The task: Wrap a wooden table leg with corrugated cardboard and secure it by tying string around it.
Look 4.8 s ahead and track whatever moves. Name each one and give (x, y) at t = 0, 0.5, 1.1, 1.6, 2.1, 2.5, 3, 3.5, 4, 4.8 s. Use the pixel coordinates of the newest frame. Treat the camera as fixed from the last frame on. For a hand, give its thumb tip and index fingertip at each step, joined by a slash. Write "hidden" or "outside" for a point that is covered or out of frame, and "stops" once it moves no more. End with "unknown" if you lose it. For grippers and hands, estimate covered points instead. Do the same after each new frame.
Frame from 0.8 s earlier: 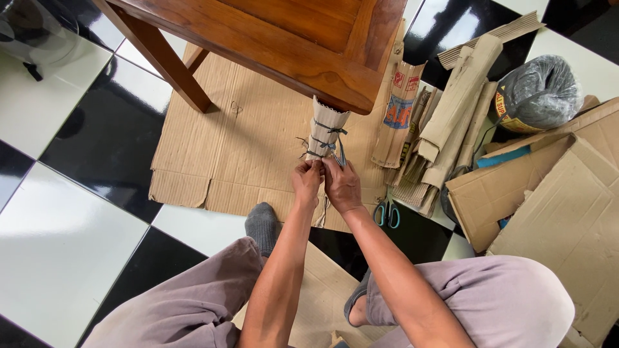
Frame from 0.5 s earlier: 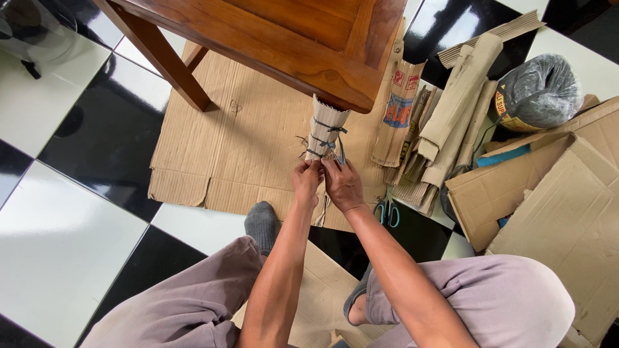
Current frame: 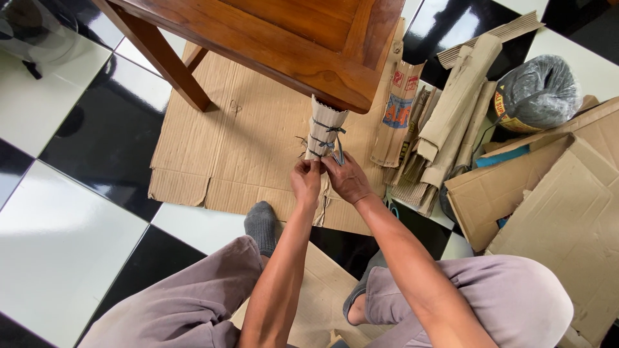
long gray plastic string: hidden hidden hidden hidden hidden hidden (426, 200) (405, 192) (373, 193) (354, 180)
short gray string tie: (320, 161) (321, 164) (322, 163) (322, 162) (326, 164) (306, 153) stops
left hand: (317, 161)/(319, 165) (319, 167)/(318, 161) (316, 163)/(317, 160) (312, 159)/(311, 159) (323, 162)/(320, 161) (333, 185)/(331, 184) (350, 213)/(349, 211) (361, 210)/(361, 205) (341, 199)/(341, 205) (277, 162)/(273, 161)
right hand: (324, 165)/(317, 161) (325, 167)/(320, 164) (328, 167)/(328, 163) (326, 169)/(329, 167) (330, 175)/(327, 171) (343, 183)/(343, 183) (406, 208)/(405, 205) (400, 195)/(398, 187) (349, 201)/(348, 191) (356, 186)/(355, 187)

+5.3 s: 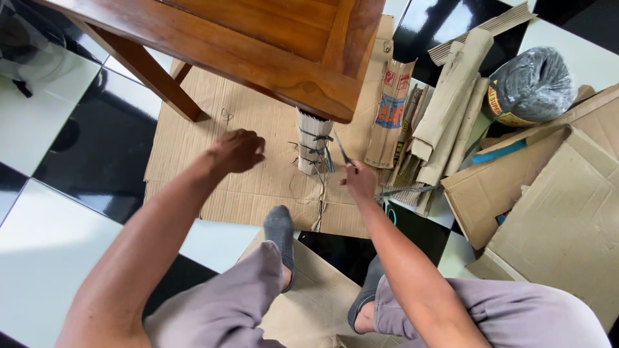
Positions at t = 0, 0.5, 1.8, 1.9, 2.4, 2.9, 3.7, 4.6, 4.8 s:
long gray plastic string: (352, 168) (361, 173) (353, 174) (349, 178) (353, 181) (351, 177) (350, 178) (360, 186) (360, 190)
left hand: (261, 157)/(258, 153) (298, 154)/(311, 128) (318, 168)/(315, 172) (319, 169)/(315, 173) (318, 179)/(317, 175) (308, 176)/(310, 170) (312, 164)/(310, 168) stops
right hand: (349, 166)/(346, 163) (327, 158)/(326, 164) (315, 183)/(318, 176) (309, 186)/(313, 180) (317, 176)/(316, 179) (310, 178)/(312, 183) (323, 181)/(325, 184) (331, 182)/(334, 180) (331, 188)/(331, 187)

